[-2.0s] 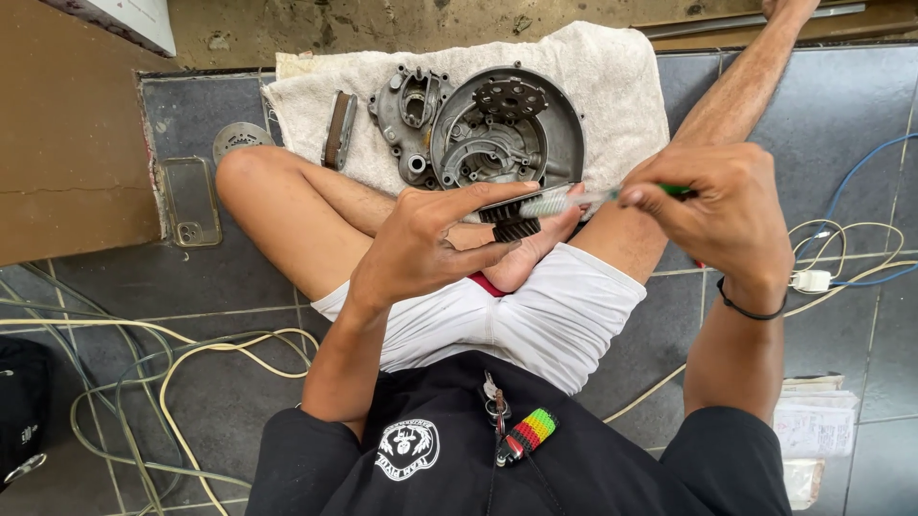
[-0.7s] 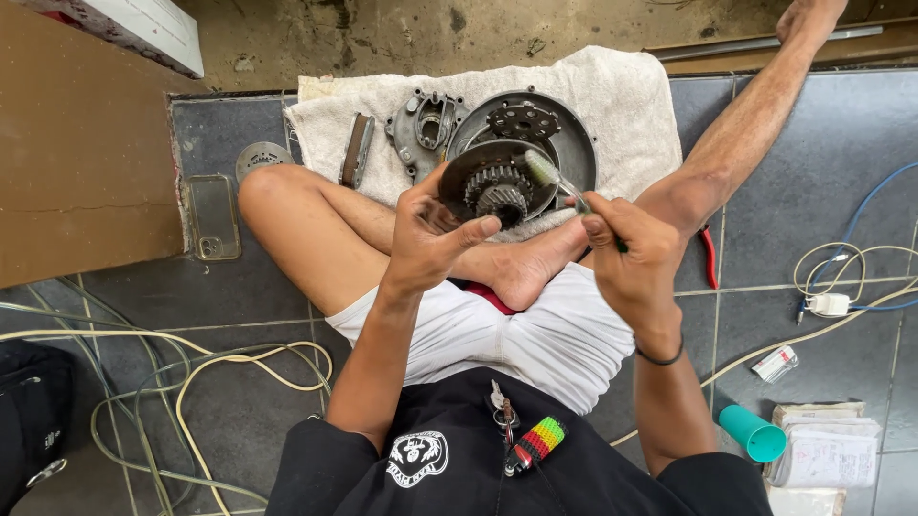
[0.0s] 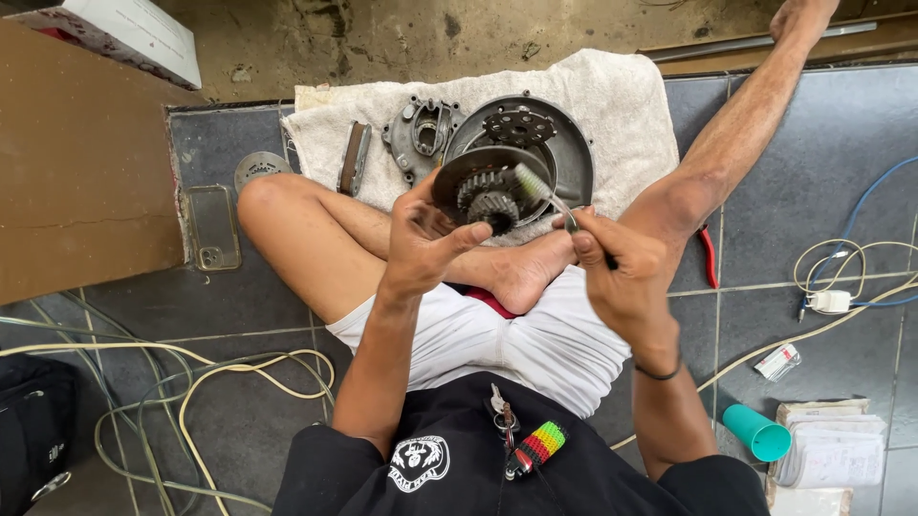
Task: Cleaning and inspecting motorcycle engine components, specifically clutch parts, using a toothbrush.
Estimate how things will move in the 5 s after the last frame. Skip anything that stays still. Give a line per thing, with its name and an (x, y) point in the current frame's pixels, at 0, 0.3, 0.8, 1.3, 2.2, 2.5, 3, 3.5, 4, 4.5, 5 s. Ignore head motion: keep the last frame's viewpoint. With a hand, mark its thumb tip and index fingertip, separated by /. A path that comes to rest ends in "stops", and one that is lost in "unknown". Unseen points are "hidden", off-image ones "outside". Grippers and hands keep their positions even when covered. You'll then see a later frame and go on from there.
metal clutch gear with disc: (491, 191) (489, 195) (495, 197) (493, 179) (472, 157) (491, 166) (475, 169) (475, 190) (528, 231) (528, 224) (538, 220)
green and clear toothbrush: (562, 209) (573, 214) (576, 204) (557, 204) (530, 207) (539, 181) (543, 200) (572, 214) (590, 200) (604, 171) (614, 169)
left hand: (498, 230)/(485, 172) (496, 243)/(485, 180) (504, 240)/(495, 179) (500, 206)/(481, 165) (459, 177)/(456, 154) (483, 188)/(475, 162) (466, 195)/(455, 167) (484, 239)/(461, 180) (529, 274)/(533, 215) (532, 260)/(537, 204) (549, 255)/(551, 199)
right hand: (576, 232)/(564, 210) (581, 231)/(575, 212) (586, 221)/(581, 201) (572, 236)/(563, 210) (531, 240)/(530, 206) (540, 211)/(541, 181) (546, 228)/(545, 199) (586, 237)/(580, 212) (581, 190)/(594, 168) (565, 183)/(590, 153) (573, 187)/(593, 155)

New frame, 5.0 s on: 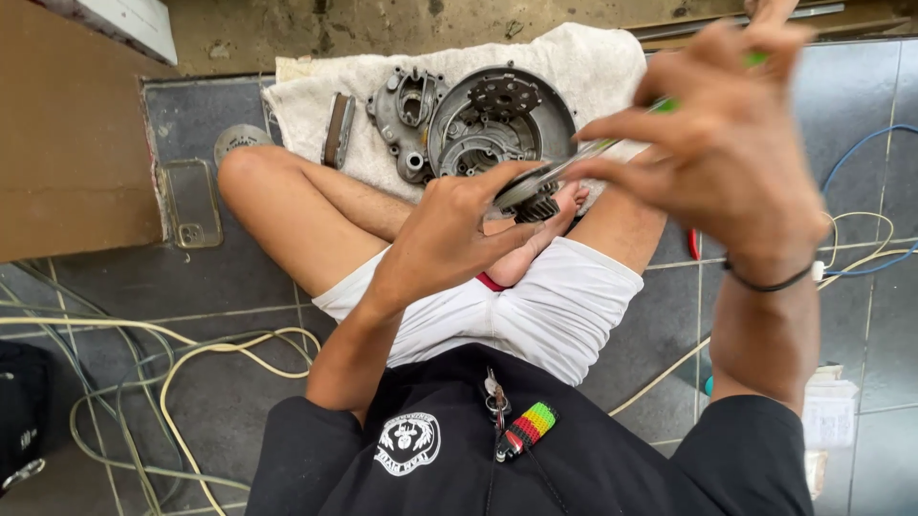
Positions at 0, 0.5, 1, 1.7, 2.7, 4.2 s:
metal clutch gear with disc: (529, 195) (531, 194) (527, 184) (506, 154) (507, 184) (525, 198)
green and clear toothbrush: (605, 143) (605, 137) (606, 138) (656, 146) (610, 140) (608, 164)
left hand: (540, 230)/(542, 174) (557, 221)/(543, 162) (524, 229)/(536, 163) (548, 209)/(501, 138) (523, 228)/(525, 149) (538, 237)/(545, 163)
right hand: (564, 163)/(584, 128) (545, 177)/(562, 137) (562, 174)/(565, 126) (567, 133)/(546, 160) (593, 152)/(629, 138) (572, 176)/(628, 150)

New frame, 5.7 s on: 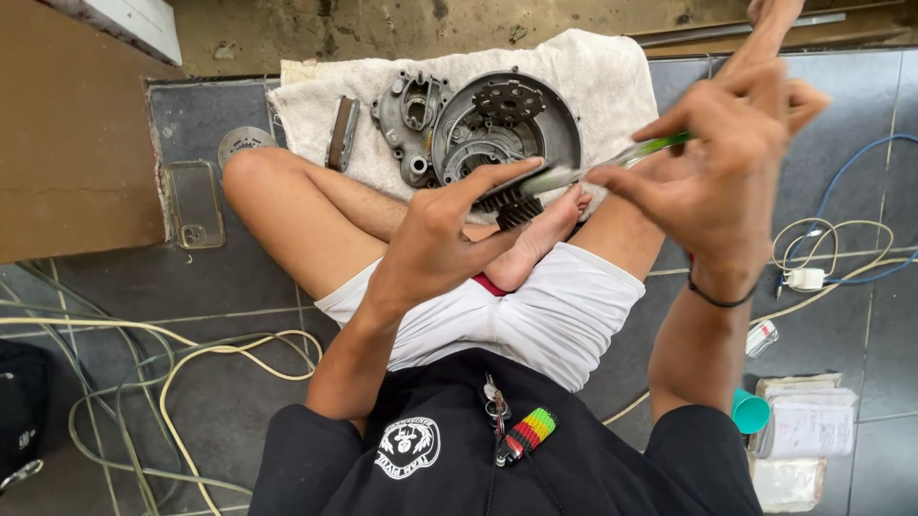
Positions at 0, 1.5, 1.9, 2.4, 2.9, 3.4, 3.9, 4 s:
metal clutch gear with disc: (512, 196) (508, 195) (506, 196) (510, 192) (489, 183) (452, 131) stops
green and clear toothbrush: (617, 159) (598, 162) (593, 173) (555, 175) (561, 169) (529, 183) (510, 200) (491, 217)
left hand: (523, 238)/(530, 163) (521, 240)/(520, 165) (531, 241)/(527, 170) (533, 234)/(530, 164) (515, 221)/(503, 150) (475, 169)/(445, 119) (454, 154)/(438, 122) (444, 148)/(432, 120)
right hand: (581, 165)/(647, 142) (575, 177)/(618, 155) (577, 178)/(602, 169) (537, 176)/(567, 173) (556, 168)/(573, 173) (533, 213)/(530, 172) (506, 243)/(512, 199) (490, 253)/(496, 212)

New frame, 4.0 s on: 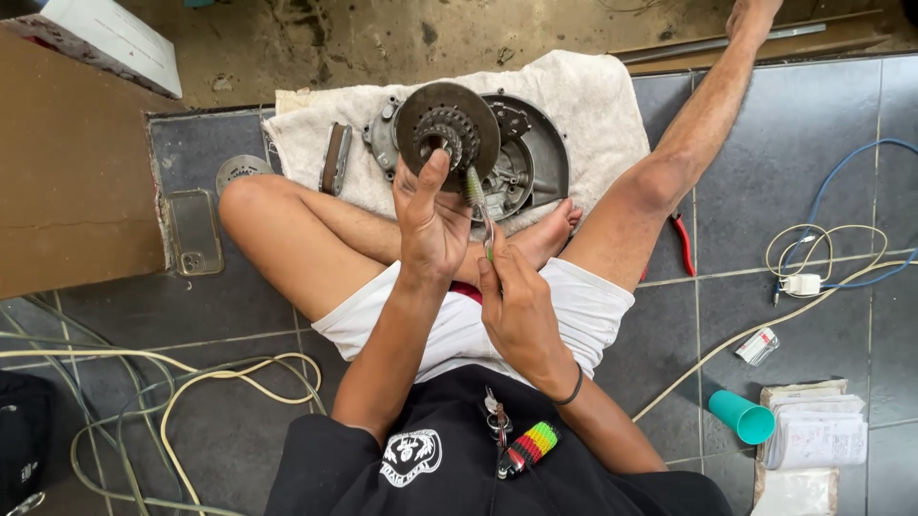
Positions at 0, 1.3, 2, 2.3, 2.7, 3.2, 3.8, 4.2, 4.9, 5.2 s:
metal clutch gear with disc: (446, 133) (441, 144) (458, 144) (447, 131) (477, 143) (514, 153) (479, 139) (470, 141) (452, 133) (459, 144)
green and clear toothbrush: (485, 224) (500, 200) (513, 190) (503, 203) (529, 193) (560, 202) (523, 227) (518, 218) (505, 214) (512, 189)
left hand: (437, 157)/(425, 130) (432, 158)/(412, 128) (462, 163)/(434, 131) (456, 156)/(428, 125) (485, 163)/(459, 132) (530, 158)/(501, 139) (486, 158)/(465, 135) (474, 157)/(455, 132) (456, 155)/(432, 125) (463, 163)/(441, 136)
right hand: (485, 259)/(489, 219) (498, 243)/(504, 202) (509, 235)/(517, 195) (498, 243)/(508, 203) (516, 238)/(528, 192) (545, 242)/(567, 196) (523, 260)/(527, 224) (516, 258)/(520, 221) (502, 254)/(504, 211) (507, 228)/(510, 186)

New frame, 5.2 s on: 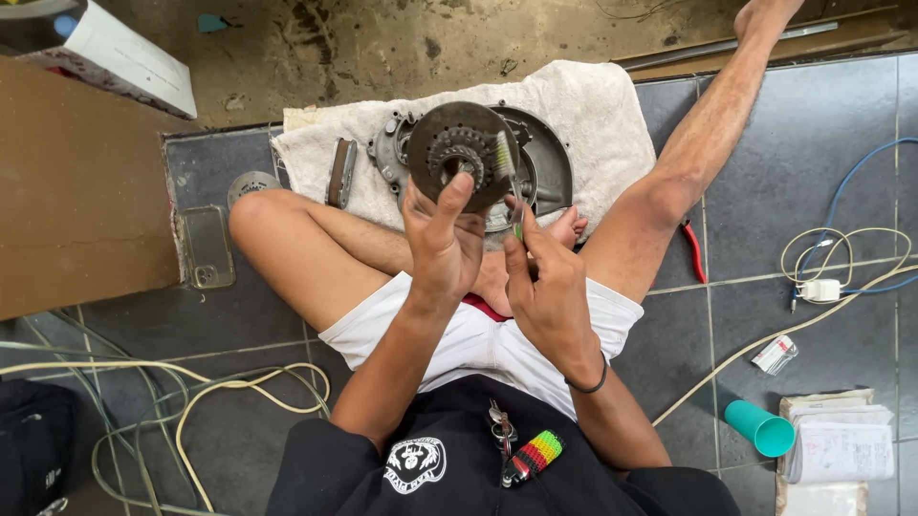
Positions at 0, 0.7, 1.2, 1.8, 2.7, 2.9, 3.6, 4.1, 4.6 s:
metal clutch gear with disc: (462, 156) (431, 134) (459, 145) (483, 172) (479, 194) (515, 215) (490, 175) (489, 194) (445, 183)
green and clear toothbrush: (515, 199) (526, 226) (538, 224) (550, 229) (568, 202) (535, 197) (543, 147) (532, 149) (536, 242)
left hand: (467, 174)/(445, 149) (415, 161)/(400, 119) (413, 169)/(426, 127) (453, 187)/(459, 152) (487, 223)/(485, 171) (523, 245)/(516, 196) (455, 189)/(487, 149) (510, 239)/(448, 123) (463, 199)/(419, 132)
right hand: (511, 237)/(513, 195) (522, 256)/(522, 217) (534, 260)/(543, 208) (546, 263)/(556, 212) (595, 222)/(568, 193) (574, 216)/(544, 191) (501, 188)/(523, 137) (516, 208)/(505, 165) (537, 252)/(524, 238)

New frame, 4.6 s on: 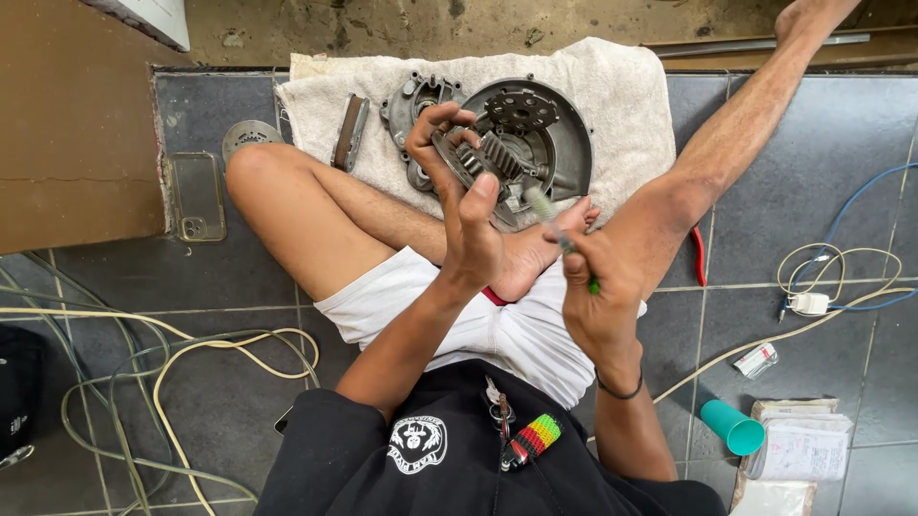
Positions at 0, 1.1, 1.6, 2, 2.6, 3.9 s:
metal clutch gear with disc: (478, 168) (486, 188) (488, 181) (496, 183) (507, 197) (535, 214)
green and clear toothbrush: (562, 238) (549, 205) (550, 231) (551, 237) (559, 221) (582, 218)
left hand: (496, 188)/(454, 109) (521, 230)/(457, 171) (529, 224)/(466, 161) (546, 228)/(480, 162) (574, 183)/(572, 240) (574, 221)/(548, 184)
right hand: (562, 248)/(549, 232) (553, 235)/(525, 237) (555, 259)/(529, 254) (556, 268)/(532, 260) (567, 253)/(542, 242) (596, 246)/(570, 237)

